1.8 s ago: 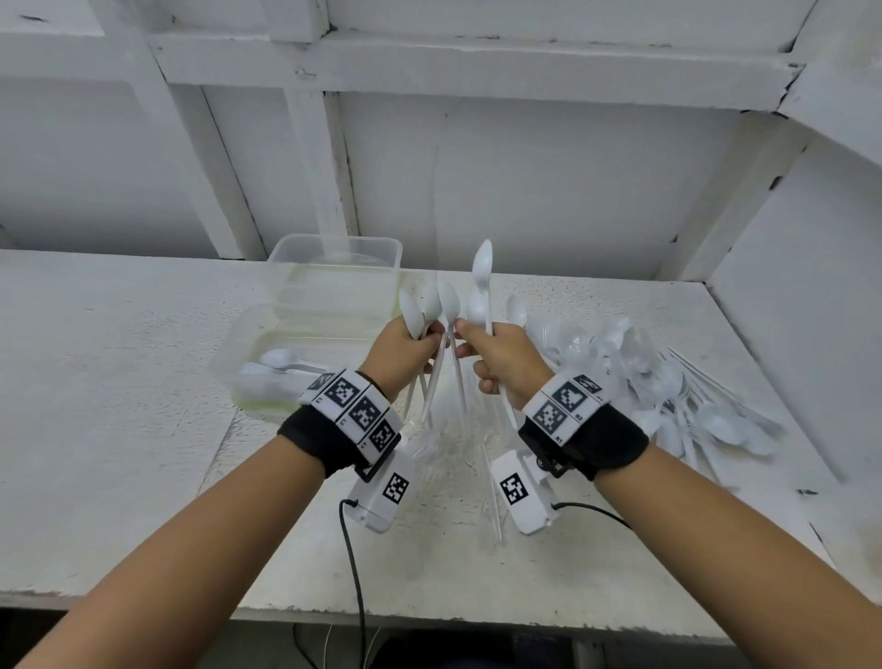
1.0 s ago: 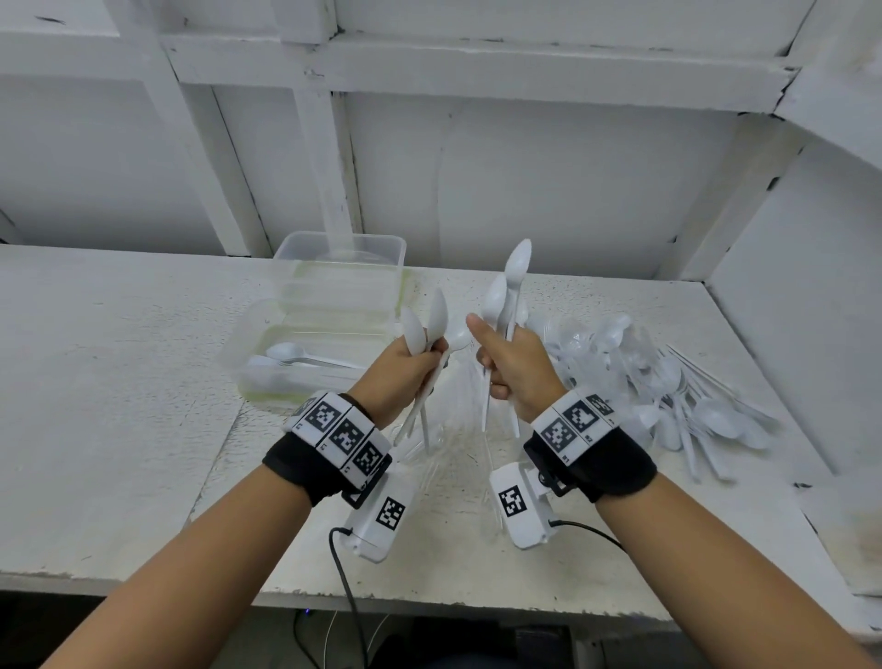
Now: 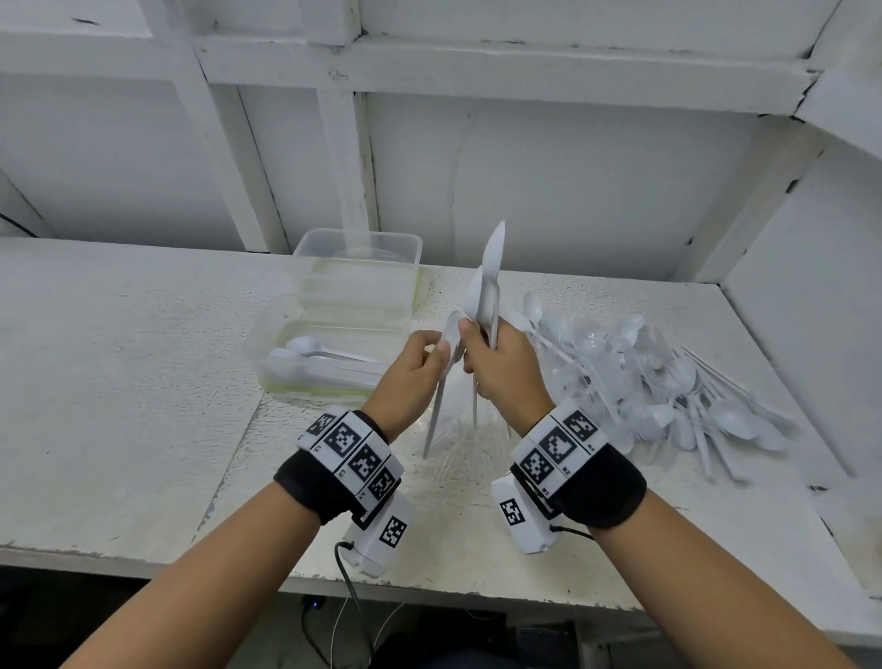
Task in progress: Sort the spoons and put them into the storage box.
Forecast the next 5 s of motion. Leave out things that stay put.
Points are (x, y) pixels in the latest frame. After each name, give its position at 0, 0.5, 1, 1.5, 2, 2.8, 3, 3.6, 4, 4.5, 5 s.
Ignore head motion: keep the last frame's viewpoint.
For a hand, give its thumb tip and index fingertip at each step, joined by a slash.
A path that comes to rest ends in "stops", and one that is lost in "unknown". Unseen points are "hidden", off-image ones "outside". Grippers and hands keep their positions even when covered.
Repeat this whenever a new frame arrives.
stack of white plastic spoons: (441, 375) (439, 378) (451, 379) (463, 379) (449, 357) (447, 364) (451, 366) (433, 368) (436, 361) (421, 338) (418, 299)
small bunch of white plastic spoons: (487, 303) (480, 310) (502, 297) (505, 298) (494, 317) (483, 317) (458, 327) (470, 317) hidden hidden hidden
left hand: (445, 334)/(453, 341) (438, 324)/(440, 347) (460, 351)/(478, 376) (473, 371)/(493, 379) (459, 356)/(463, 355) (457, 362)/(464, 366) (460, 364)/(469, 370) (440, 361)/(447, 364) (441, 354)/(451, 360) (432, 341)/(441, 346) (353, 307)/(359, 318)
right hand: (463, 316)/(462, 338) (451, 330)/(454, 349) (477, 317)/(484, 333) (477, 315)/(481, 311) (475, 331)/(472, 331) (482, 329)/(482, 332) (463, 340)/(461, 357) (482, 337)/(472, 316) (458, 356)/(440, 345) (427, 368)/(421, 330) (439, 323)/(428, 298)

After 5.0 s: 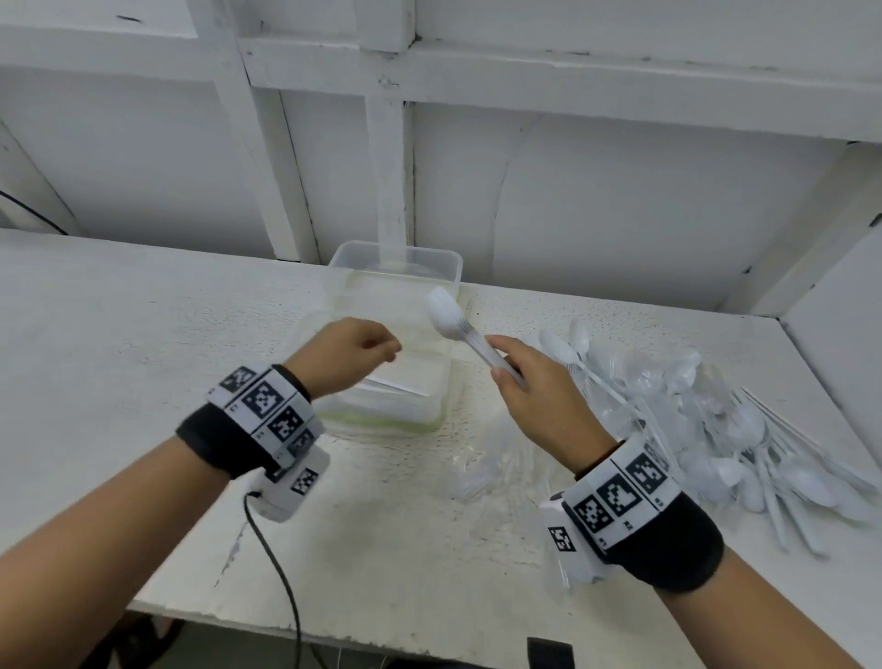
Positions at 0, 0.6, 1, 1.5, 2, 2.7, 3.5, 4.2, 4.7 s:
stack of white plastic spoons: (471, 335) (393, 301) (375, 322) (360, 360) (348, 376) stops
left hand: (398, 339)/(402, 349) (346, 369)/(350, 358) (344, 362)/(352, 369) (339, 365)/(348, 373) (301, 333)/(307, 320) (291, 335)/(291, 324) (468, 338)/(476, 339) (557, 334)/(555, 338) (550, 317)/(551, 318)
right hand: (493, 363)/(480, 332) (422, 326)/(410, 301) (402, 338)/(391, 321) (387, 364)/(368, 358) (377, 377)/(363, 369) (377, 365)/(370, 352) (570, 353)/(592, 374) (623, 354)/(617, 366) (625, 330)/(615, 336)

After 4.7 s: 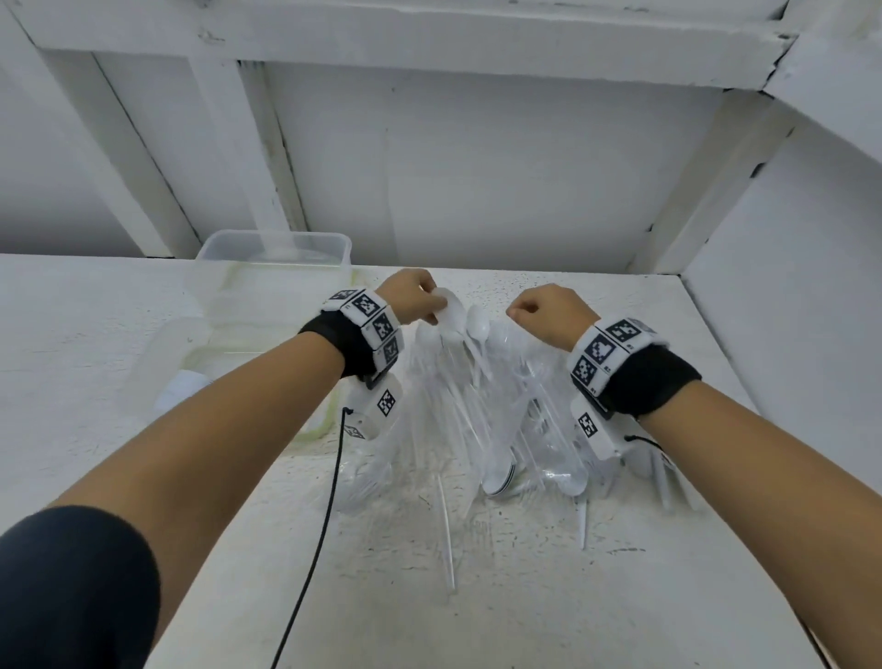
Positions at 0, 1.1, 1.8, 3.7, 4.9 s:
stack of white plastic spoons: (451, 314) (397, 290) (404, 296) (414, 299) (307, 255)
small bunch of white plastic spoons: hidden (478, 291) (488, 264) (496, 266) (447, 255)
left hand: (439, 300)/(438, 301) (405, 279)/(404, 290) (404, 298)/(395, 315) (411, 325)/(397, 320) (327, 252)/(312, 241)
right hand: (514, 307)/(508, 314) (487, 285)/(492, 292) (478, 275)/(483, 259) (486, 274)/(486, 274) (427, 266)/(432, 272)

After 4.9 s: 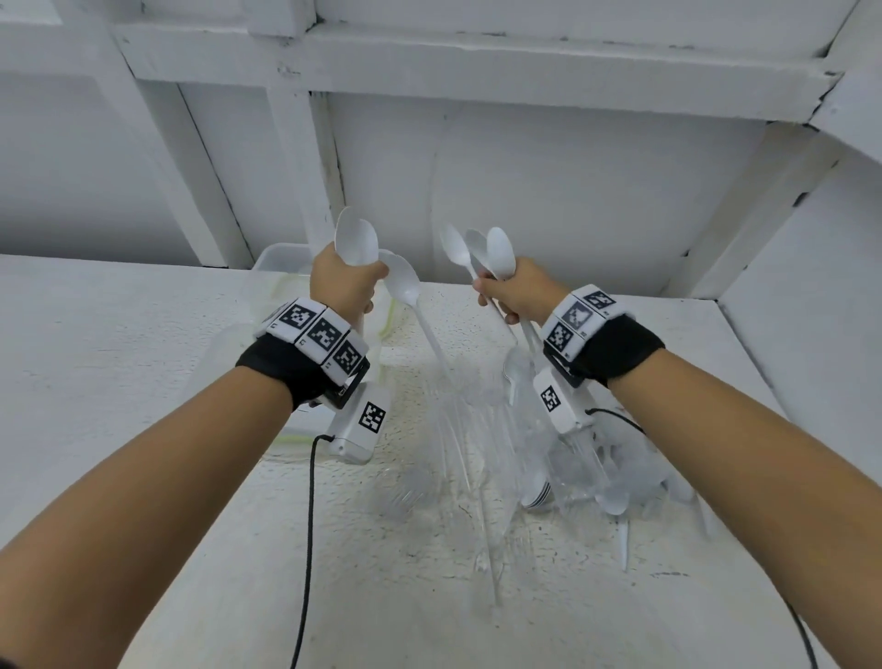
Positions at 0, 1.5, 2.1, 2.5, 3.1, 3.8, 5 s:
stack of white plastic spoons: (364, 269) (386, 410) (386, 412) (366, 416) (371, 432) stops
small bunch of white plastic spoons: (493, 273) (442, 397) (430, 404) (431, 404) (415, 416) (425, 422) hidden
left hand: (383, 266)/(369, 256) (377, 349)/(413, 371) (391, 365)/(402, 375) (370, 376)/(375, 372) (364, 354)/(379, 381) (385, 404)/(390, 387) (365, 350)/(375, 366)
right hand: (474, 282)/(478, 288) (406, 393)/(411, 411) (388, 402)/(401, 432) (414, 411)/(423, 392) (392, 426)/(404, 442) (397, 411)/(385, 426) (369, 417)/(358, 384)

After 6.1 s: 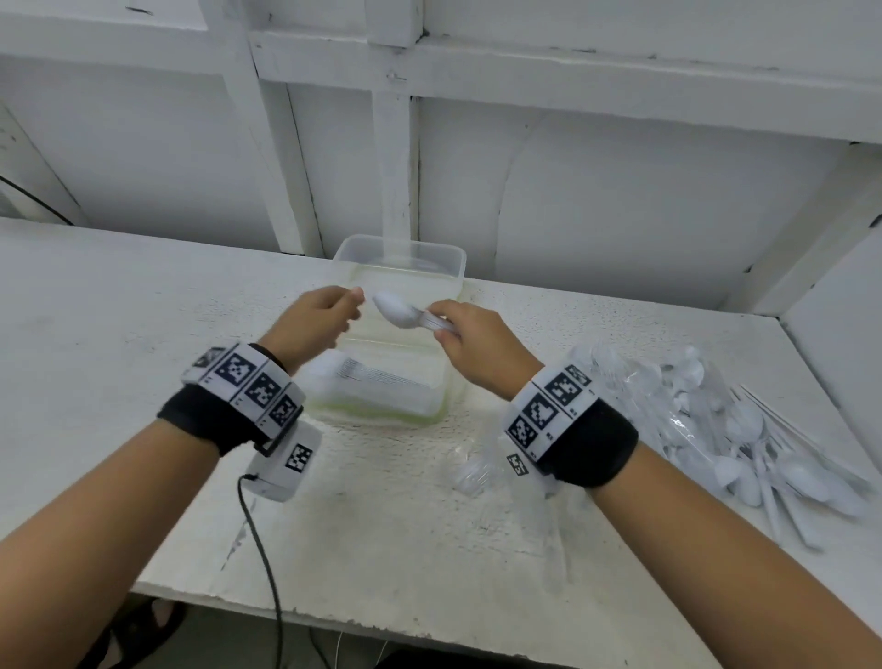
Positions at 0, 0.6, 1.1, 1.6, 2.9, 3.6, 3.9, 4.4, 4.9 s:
stack of white plastic spoons: (413, 316) (364, 343) (373, 358) stops
left hand: (357, 285)/(368, 302) (302, 332)/(306, 328) (301, 334)/(306, 331) (298, 324)/(299, 325) (526, 493)/(534, 474) (578, 441)/(572, 429) (579, 490)/(595, 457) (533, 462)/(521, 438) (565, 497)/(578, 471)
right hand: (435, 325)/(423, 309) (379, 341)/(373, 336) (379, 357)/(367, 351) (382, 349)/(375, 343) (617, 468)/(589, 449) (601, 416)/(578, 408) (632, 448)/(611, 447) (611, 474)/(586, 455) (618, 487)/(596, 468)

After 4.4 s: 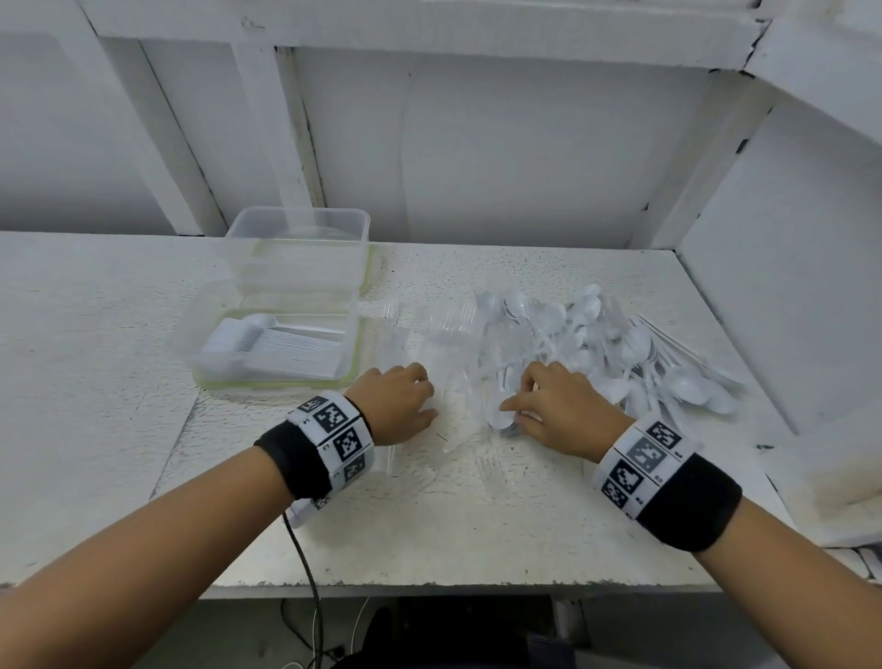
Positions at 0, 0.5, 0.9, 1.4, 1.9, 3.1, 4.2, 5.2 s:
few white plastic spoons: hidden hidden (497, 414) (577, 297) (550, 333) (581, 288) (616, 319) (642, 352)
handful of white plastic spoons: hidden hidden hidden (500, 417) (480, 362) (474, 401) (412, 328) (561, 403)
left hand: (439, 408)/(431, 388) (469, 435)/(484, 410) (442, 412)/(446, 394) (497, 434)/(506, 411) (466, 341)/(467, 349) (481, 405)/(465, 405) (407, 284)/(420, 301) (548, 405)/(543, 416)
right hand: (511, 408)/(491, 395) (518, 419)/(502, 406) (511, 443)/(509, 434) (587, 280)/(577, 285) (549, 351)/(524, 343) (582, 280)/(569, 284) (612, 340)/(623, 356) (641, 364)/(648, 377)

